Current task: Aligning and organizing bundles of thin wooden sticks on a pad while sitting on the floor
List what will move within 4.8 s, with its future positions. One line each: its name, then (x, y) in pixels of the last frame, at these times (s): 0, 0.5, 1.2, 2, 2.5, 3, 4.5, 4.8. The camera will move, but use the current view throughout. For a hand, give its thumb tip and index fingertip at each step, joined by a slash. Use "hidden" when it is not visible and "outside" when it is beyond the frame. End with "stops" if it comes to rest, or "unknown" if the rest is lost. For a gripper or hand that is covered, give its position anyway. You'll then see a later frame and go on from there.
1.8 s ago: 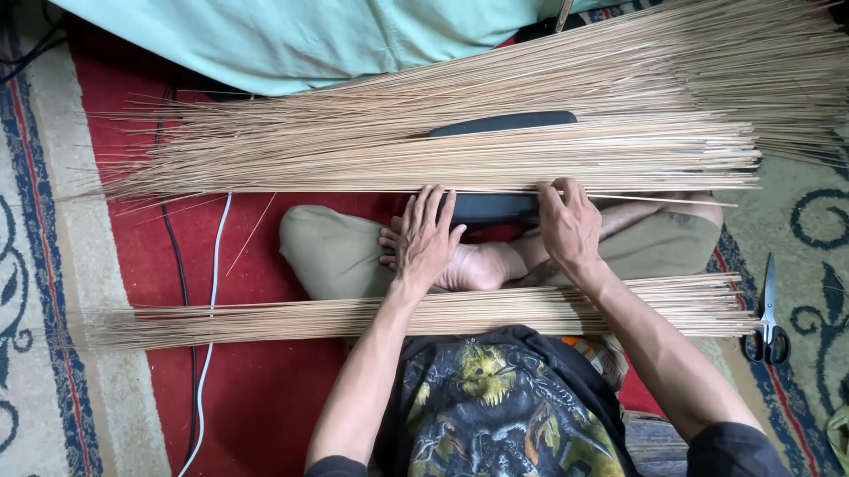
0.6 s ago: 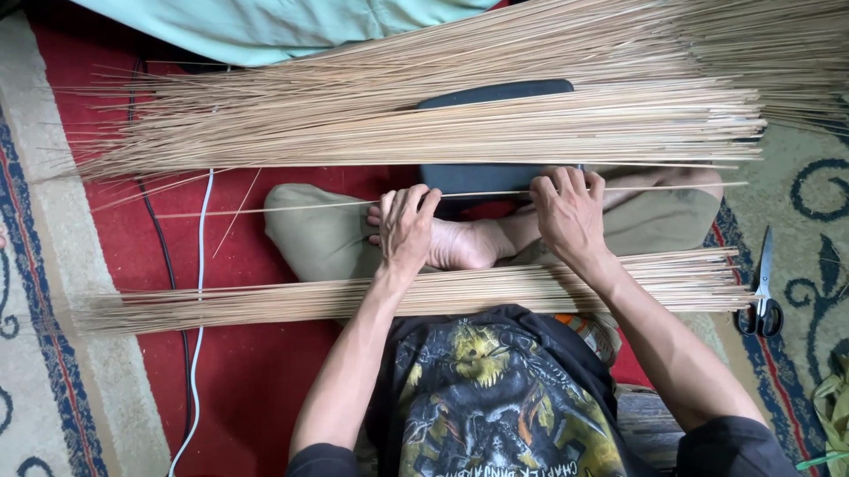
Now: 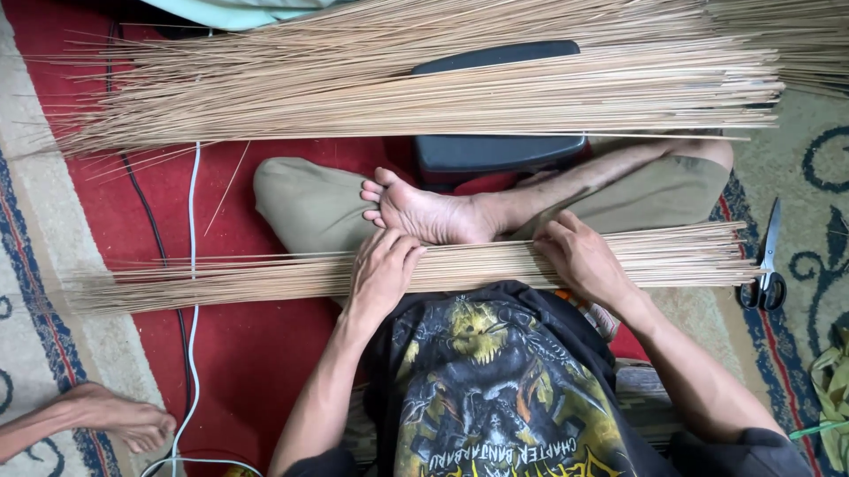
slim bundle of thin wooden sticks: (431, 269) (439, 274) (440, 280) (442, 275) (456, 268) (493, 267) (475, 270) (463, 269)
left hand: (426, 249)/(418, 247) (426, 266)/(422, 263) (427, 270)/(424, 267) (502, 270)/(500, 239) (621, 307)/(662, 248) (629, 299)/(667, 252) (621, 306)/(670, 256) (621, 307)/(671, 258)
right hand: (538, 247)/(537, 241) (537, 265)/(538, 257) (540, 267)/(540, 261) (610, 232)/(616, 225) outside (832, 234)/(818, 235) (742, 264)/(730, 230) (759, 262)/(753, 234)

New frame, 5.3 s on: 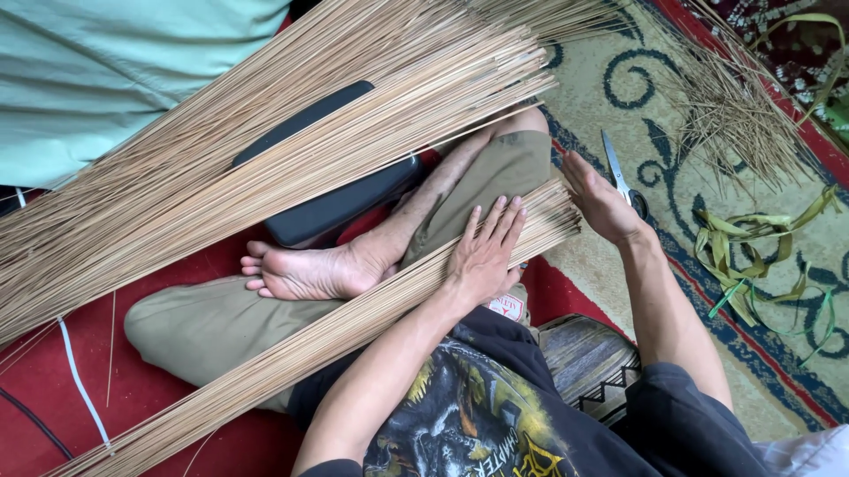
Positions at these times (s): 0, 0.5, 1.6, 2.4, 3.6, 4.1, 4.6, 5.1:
slim bundle of thin wooden sticks: (352, 325) (359, 317) (345, 336) (322, 329) (316, 354) stops
thick bundle of thin wooden sticks: (255, 189) (255, 189) (255, 189) (255, 189) (255, 189) (256, 191) (265, 195) (271, 194)
left hand: (513, 270)/(522, 211) (514, 270)/(522, 210) (517, 269)/(520, 210) (513, 248)/(518, 188) (414, 213)/(388, 176) (267, 169)/(244, 153) (261, 170)/(249, 161) (258, 171)/(253, 166)
right hand: (591, 173)/(571, 152) (583, 177)/(569, 148) (584, 172)/(565, 147) (579, 156)/(568, 129) (440, 162)/(441, 124) (309, 135)/(306, 111) (311, 141)/(312, 137) (301, 141)/(303, 138)

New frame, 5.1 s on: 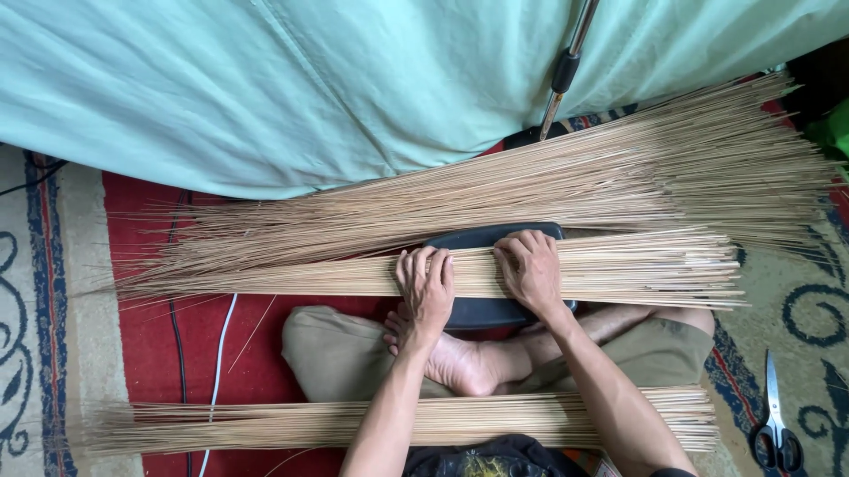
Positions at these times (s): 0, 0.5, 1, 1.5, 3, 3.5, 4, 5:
slim bundle of thin wooden sticks: (418, 423) (418, 423) (418, 423) (405, 434) (411, 416) stops
single thin wooden stick: hidden (445, 271) (441, 355) hidden hidden hidden hidden hidden
left hand: (451, 257)/(449, 251) (445, 275)/(445, 269) (428, 360)/(429, 352) (430, 416)/(428, 412) (440, 273)/(439, 266) (440, 256)/(440, 245) (441, 252)/(439, 248) (439, 247)/(437, 247)
right hand: (494, 249)/(496, 248) (503, 260)/(505, 257) (523, 347)/(523, 343) (513, 416)/(518, 412) (530, 256)/(532, 252) (527, 242)/(527, 236) (524, 239)/(524, 236) (520, 234)/(523, 235)

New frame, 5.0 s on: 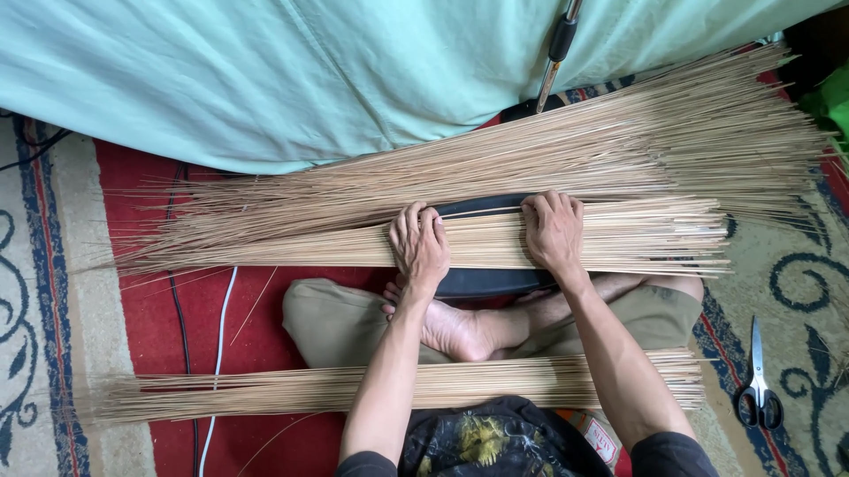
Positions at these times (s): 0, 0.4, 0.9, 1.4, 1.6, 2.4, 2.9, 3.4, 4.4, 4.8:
thick bundle of thin wooden sticks: (444, 244) (446, 245) (446, 246) (444, 245) (442, 247) (442, 252) (434, 260) stops
single thin wooden stick: (451, 216) (448, 218) (450, 218) (448, 221) (445, 221) (446, 228) (436, 250) (427, 342) hidden hidden
left hand: (439, 216)/(438, 217) (438, 221)/(436, 221) (439, 222)/(435, 223) (438, 224)/(434, 224) (437, 225)/(433, 225) (435, 230)/(433, 230) (428, 261)/(428, 256) (414, 344)/(412, 340) (413, 376)/(406, 372) (433, 314)/(425, 308)
right hand: (522, 207)/(525, 207) (521, 205)/(525, 204) (521, 206)/(525, 207) (521, 209)/(525, 211) (521, 210)/(524, 212) (522, 219)/(524, 219) (527, 247)/(528, 245) (515, 336)/(515, 331) (499, 372)/(505, 367) (516, 314)/(519, 306)

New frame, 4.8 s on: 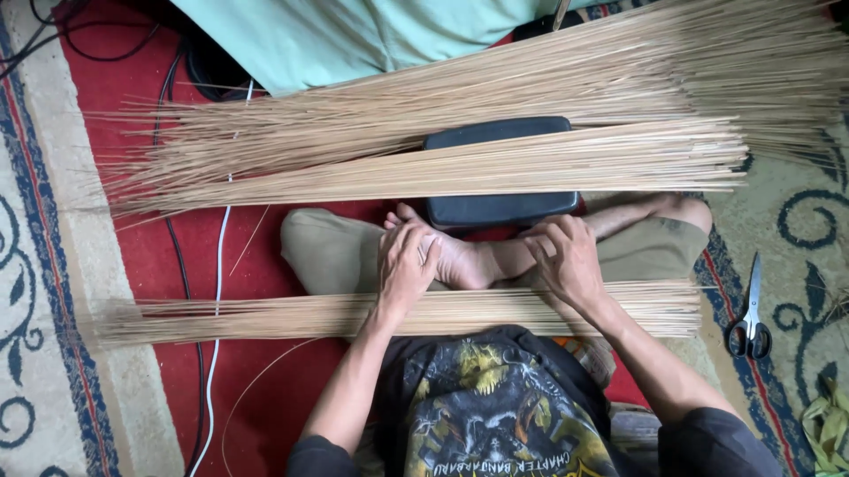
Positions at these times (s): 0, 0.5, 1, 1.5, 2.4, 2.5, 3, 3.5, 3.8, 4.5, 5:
thick bundle of thin wooden sticks: (440, 172) (447, 162) (446, 159) (444, 159) (440, 173) (441, 179) (441, 179) (441, 179) (441, 179) (449, 141) (443, 157)
single thin wooden stick: hidden hidden hidden hidden hidden (441, 173) (426, 280) hidden hidden hidden hidden
left hand: (439, 239)/(431, 233) (441, 142)/(441, 135) (442, 140)/(441, 137) (441, 134)/(441, 132) (434, 160)/(439, 154) (428, 180)/(434, 174) (415, 283)/(415, 276) (420, 310)/(410, 307) (418, 309)/(408, 298) (450, 108)/(448, 102) (454, 117)/(454, 116)
right hand: (525, 241)/(529, 234) (529, 133)/(534, 124) (529, 131)/(532, 127) (527, 124)/(531, 122) (534, 141)/(538, 137) (537, 157)/(541, 151) (536, 275)/(535, 270) (560, 305)/(565, 301) (566, 312)/(559, 285) (529, 109)/(531, 99) (517, 115)/(524, 111)

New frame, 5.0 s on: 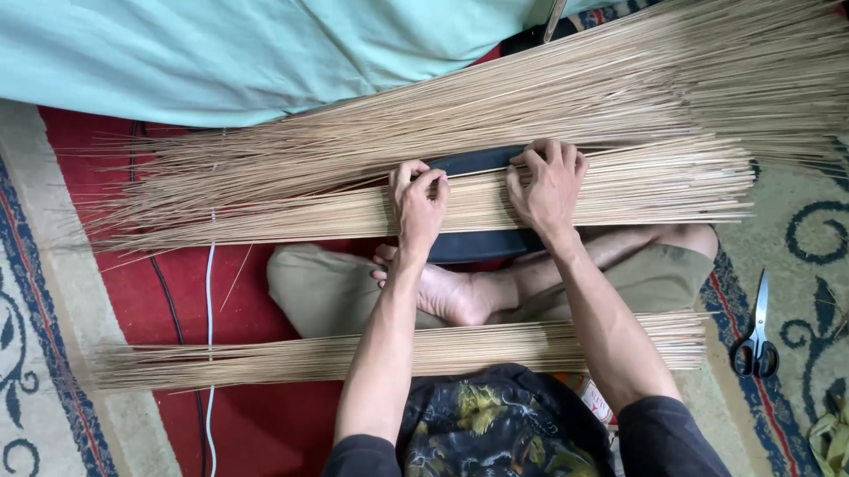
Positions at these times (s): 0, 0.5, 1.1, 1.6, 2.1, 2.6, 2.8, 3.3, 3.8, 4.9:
slim bundle of thin wooden sticks: (417, 352) (417, 352) (417, 352) (417, 352) (403, 371) (406, 387) (409, 393) (416, 385) stops
single thin wooden stick: hidden hidden (454, 239) (447, 354) hidden hidden hidden hidden hidden hidden
single thin wooden stick: hidden hidden hidden hidden hidden hidden hidden hidden (448, 262) (441, 318)
left hand: (444, 178)/(443, 177) (442, 177)/(443, 177) (453, 247)/(449, 241) (439, 362)/(437, 354) (426, 400)/(425, 394) (426, 399)/(426, 394) (428, 394)/(427, 388) (431, 318)/(428, 312) (445, 267)/(446, 258) (433, 325)/(435, 318)
right hand: (510, 170)/(518, 166) (508, 165)/(513, 163) (527, 228)/(534, 221) (532, 347)/(535, 342) (513, 381)/(517, 375) (514, 391)/(517, 384) (514, 390)/(518, 383) (542, 309)/(545, 302) (544, 263)/(545, 258) (536, 315)/(541, 313)

